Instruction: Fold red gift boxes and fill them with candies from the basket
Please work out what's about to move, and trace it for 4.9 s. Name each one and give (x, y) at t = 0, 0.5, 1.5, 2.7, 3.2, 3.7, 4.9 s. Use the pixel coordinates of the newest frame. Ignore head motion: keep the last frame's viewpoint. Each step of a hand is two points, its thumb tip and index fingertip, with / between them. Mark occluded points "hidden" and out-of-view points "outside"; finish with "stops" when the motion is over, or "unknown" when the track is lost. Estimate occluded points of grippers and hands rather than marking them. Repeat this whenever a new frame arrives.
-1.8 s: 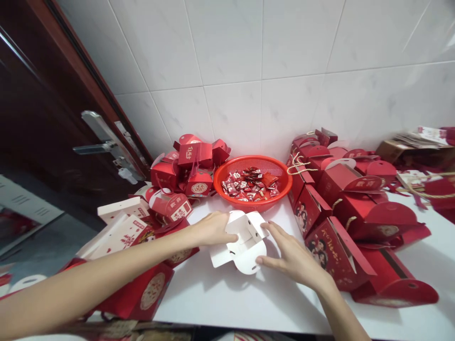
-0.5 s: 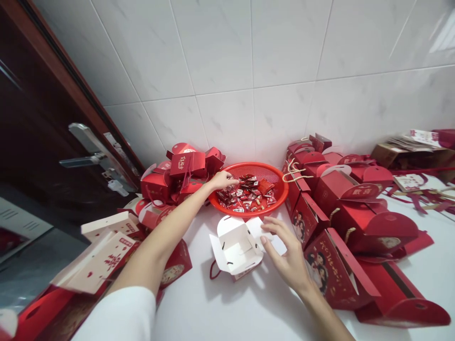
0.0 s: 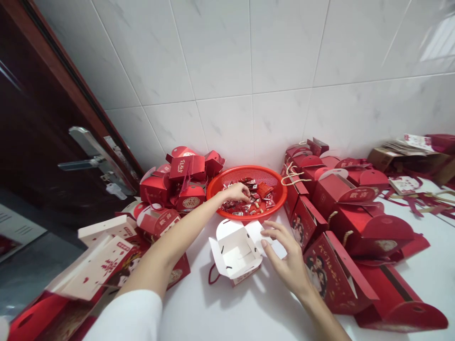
red and cream gift box with cord handle: (238, 253) (239, 253) (239, 253) (239, 252) (239, 253) (240, 261) (235, 262)
handful of red wrapped candies: hidden hidden hidden (251, 192) (253, 193) (239, 255) hidden
left hand: (248, 202)/(248, 200) (254, 218)/(260, 217) (260, 190)/(253, 196) (254, 199)/(254, 197) (260, 192)/(250, 200) (253, 233)/(246, 240) (229, 251)/(225, 229)
right hand: (266, 239)/(261, 237) (266, 240)/(261, 238) (267, 239)/(261, 240) (267, 239)/(262, 241) (266, 238)/(261, 239) (263, 240)/(259, 239) (242, 277)/(241, 251)

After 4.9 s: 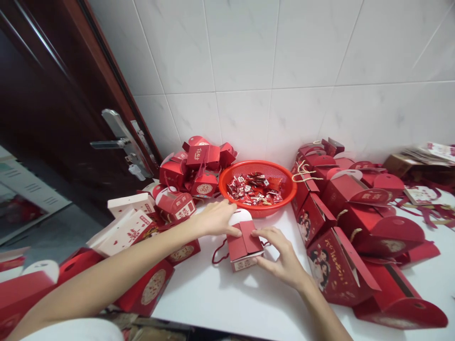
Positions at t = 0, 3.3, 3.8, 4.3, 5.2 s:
red and cream gift box with cord handle: (244, 243) (439, 207) (404, 204) (418, 205) (418, 205)
small red gift box with gold emblem: (182, 251) (182, 251) (182, 251) (182, 243) (250, 242)
right hand: (251, 256)/(251, 234) (402, 200)/(444, 194) (392, 203)/(416, 193) (333, 315)/(324, 291) (250, 237)/(244, 234)

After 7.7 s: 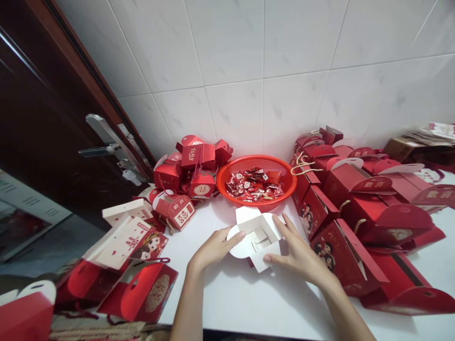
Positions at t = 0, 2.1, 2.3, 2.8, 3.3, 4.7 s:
left hand: (246, 234)/(248, 238) (255, 179)/(253, 179) (254, 178)/(251, 180) (251, 180)/(249, 181) (249, 177)/(252, 173) (268, 176)/(262, 179)
right hand: (265, 253)/(272, 215) (268, 236)/(266, 221) stops

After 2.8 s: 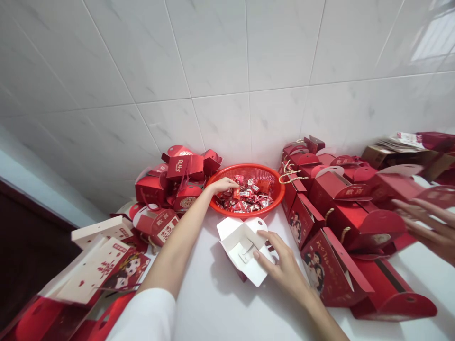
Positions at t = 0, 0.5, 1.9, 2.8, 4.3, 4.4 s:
left hand: (241, 190)/(238, 191) (239, 187)/(242, 183) (257, 185)/(252, 188) (260, 184)/(256, 185) (236, 187)/(234, 184) (234, 186)/(234, 184)

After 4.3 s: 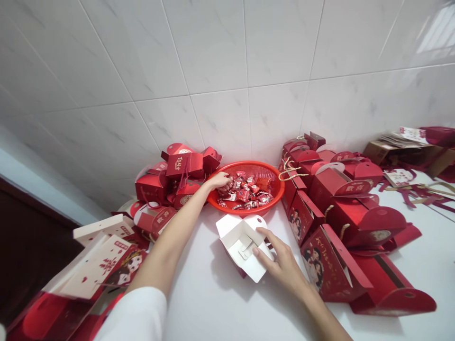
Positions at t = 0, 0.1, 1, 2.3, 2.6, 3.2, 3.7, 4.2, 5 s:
handful of red wrapped candies: hidden hidden (240, 201) (246, 190) (245, 242) (244, 256) stops
few red wrapped candies: hidden hidden hidden hidden hidden hidden (252, 193) (251, 190) (245, 260)
left hand: (236, 184)/(234, 182) (234, 184)/(234, 181) (246, 212)/(250, 208) (259, 194)/(259, 194) (253, 245)/(260, 240) (241, 191)/(251, 191) (253, 200)/(252, 198) (254, 194)/(256, 193) (220, 260)/(222, 247)
right hand: (257, 248)/(255, 231) (257, 247)/(255, 231) (257, 248)/(255, 231) (257, 248)/(256, 231) (256, 248)/(255, 229) (255, 249)/(254, 231) (256, 249)/(255, 231) (255, 249)/(254, 232) (260, 256)/(266, 225)

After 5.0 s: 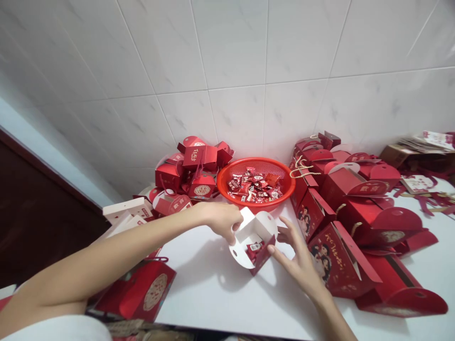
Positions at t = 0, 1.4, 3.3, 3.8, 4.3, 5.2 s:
small red gift box with gold emblem: (253, 241) (255, 253) hidden (423, 198) stops
red gift box with gold lettering: (200, 157) (200, 157) (200, 157) (203, 157) (219, 178) (268, 239)
left hand: (233, 244)/(234, 233) (258, 255)/(247, 249) unknown
right hand: (271, 244)/(277, 217) (257, 264)/(264, 236) unknown

